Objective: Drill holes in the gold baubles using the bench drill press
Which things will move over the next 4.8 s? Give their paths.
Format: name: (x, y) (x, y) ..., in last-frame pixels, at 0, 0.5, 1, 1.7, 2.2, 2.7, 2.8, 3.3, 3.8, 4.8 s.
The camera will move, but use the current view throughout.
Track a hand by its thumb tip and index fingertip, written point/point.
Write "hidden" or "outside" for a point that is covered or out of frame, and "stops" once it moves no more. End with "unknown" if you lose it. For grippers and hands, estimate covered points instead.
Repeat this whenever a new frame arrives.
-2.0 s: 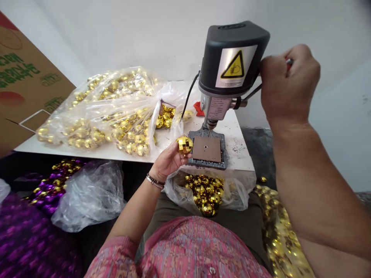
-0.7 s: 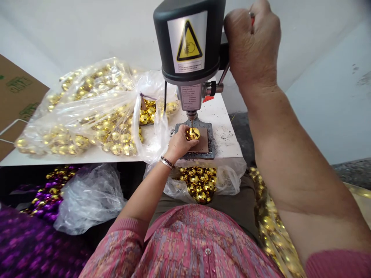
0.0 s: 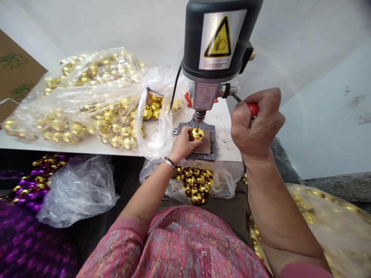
drill press lever with red grip: (246, 105) (238, 121) (255, 85) (255, 87) (253, 93) (252, 97) (253, 97) (252, 99) (250, 100) (248, 95)
gold bauble: (197, 135) (197, 136) (196, 147) hidden hidden hidden hidden hidden hidden hidden
gold bauble: hidden hidden hidden hidden hidden hidden hidden (159, 132) (159, 131) (190, 133)
left hand: (198, 142)/(193, 131) (199, 143)/(193, 131) (199, 155)/(194, 142) (130, 114)/(127, 103) unknown
right hand: (239, 102)/(237, 105) (230, 118)/(229, 118) (255, 64)/(254, 78) (248, 73)/(249, 83) (248, 83)/(250, 92) (245, 93)/(248, 96) (243, 93)/(248, 96) (244, 94)/(247, 98) (243, 95)/(241, 99) (237, 87)/(234, 96)

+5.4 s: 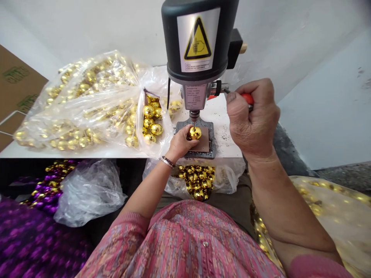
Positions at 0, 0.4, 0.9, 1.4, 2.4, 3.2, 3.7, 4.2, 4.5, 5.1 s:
drill press lever with red grip: (239, 97) (238, 102) (237, 108) (239, 105) (247, 84) (245, 81) (244, 82) (240, 97) (238, 105) (234, 117)
gold bauble: (156, 130) (156, 130) (156, 130) (156, 130) (156, 127) (187, 133) (192, 134) (195, 133) stops
left hand: (196, 142)/(195, 127) (197, 142)/(196, 127) (196, 142)/(195, 128) (197, 142)/(196, 128) (157, 133)/(161, 127) (195, 135)/(188, 129) (196, 139)/(192, 129) (198, 141)/(194, 126) stops
right hand: (228, 92)/(225, 99) (228, 99)/(226, 103) (231, 109)/(228, 110) (233, 101)/(232, 105) (243, 66)/(240, 81) (234, 61)/(249, 78) (235, 62)/(249, 79) (230, 92)/(231, 100) (231, 101)/(227, 107) (226, 117)/(225, 116)

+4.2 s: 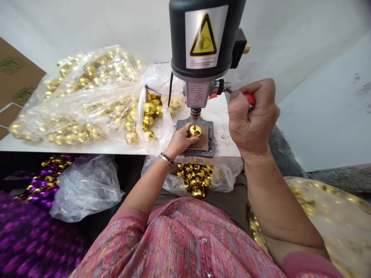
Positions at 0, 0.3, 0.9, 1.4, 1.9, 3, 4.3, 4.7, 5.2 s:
drill press lever with red grip: (241, 97) (239, 104) (235, 116) (251, 81) (249, 85) (244, 85) (247, 83) (245, 87) (239, 106)
gold bauble: (195, 131) (195, 132) (196, 132) (194, 152) hidden hidden hidden hidden hidden
gold bauble: (150, 136) (150, 136) (150, 136) (150, 136) (150, 136) (189, 131) (195, 132) stops
left hand: (197, 139)/(194, 124) (196, 139)/(194, 124) (198, 140)/(195, 126) (196, 162)/(195, 150) (144, 132)/(146, 133) (193, 135)/(190, 129) (196, 140)/(195, 126) stops
right hand: (232, 91)/(232, 100) (232, 101)/(228, 106) (227, 116)/(226, 115) (251, 61)/(248, 77) (243, 69)/(241, 80) (228, 73)/(241, 85) (233, 71)/(244, 84) (236, 80)/(241, 89) (231, 106)/(231, 108)

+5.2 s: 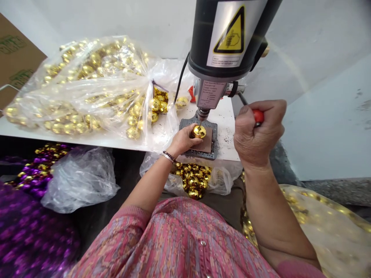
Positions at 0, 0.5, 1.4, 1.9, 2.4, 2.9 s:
drill press lever with red grip: (251, 110) (244, 120) (266, 86) (265, 88) (260, 90) (260, 90)
gold bauble: hidden hidden hidden (154, 114) (161, 119) (184, 130)
left hand: (200, 141)/(200, 126) (200, 141)/(199, 126) (164, 126)/(167, 121) (158, 121)/(157, 112) (164, 125)/(161, 113) (185, 125)/(186, 121)
right hand: (243, 108)/(242, 111) (235, 120)/(235, 120) (261, 66)/(262, 82) (262, 72)/(257, 85) (251, 78)/(253, 88) (248, 79)/(255, 90)

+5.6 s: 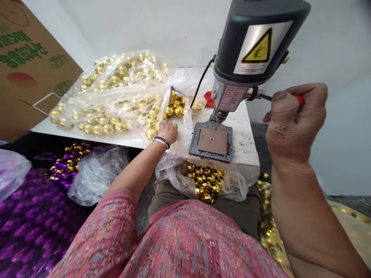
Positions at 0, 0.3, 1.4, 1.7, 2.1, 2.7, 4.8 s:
drill press lever with red grip: (282, 99) (286, 96) (282, 64) (293, 80) (279, 103) (275, 109) (288, 86)
gold bauble: hidden (189, 130) (212, 135) (213, 135) (213, 134) (213, 135) hidden
left hand: (175, 135)/(178, 132) (192, 127)/(187, 123) (216, 140)/(214, 130) stops
right hand: (277, 90)/(274, 99) (283, 81)/(279, 94) (303, 5)/(298, 35) (285, 61)/(306, 72) (273, 98)/(271, 105) (266, 107)/(267, 110) (287, 65)/(288, 78)

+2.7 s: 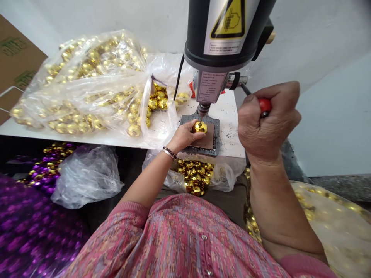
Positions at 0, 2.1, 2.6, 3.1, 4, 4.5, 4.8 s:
drill press lever with red grip: (256, 100) (271, 72) (276, 72) (271, 73) (277, 47) (277, 39) (279, 50)
gold bauble: hidden (147, 116) hidden hidden (191, 128) (198, 128) (199, 128)
right hand: (247, 98)/(248, 101) (270, 46)/(271, 62) (268, 43)/(270, 60) (266, 51)/(267, 65) (287, 13)/(290, 24) (289, 0)/(292, 16) (271, 13)/(291, 31)

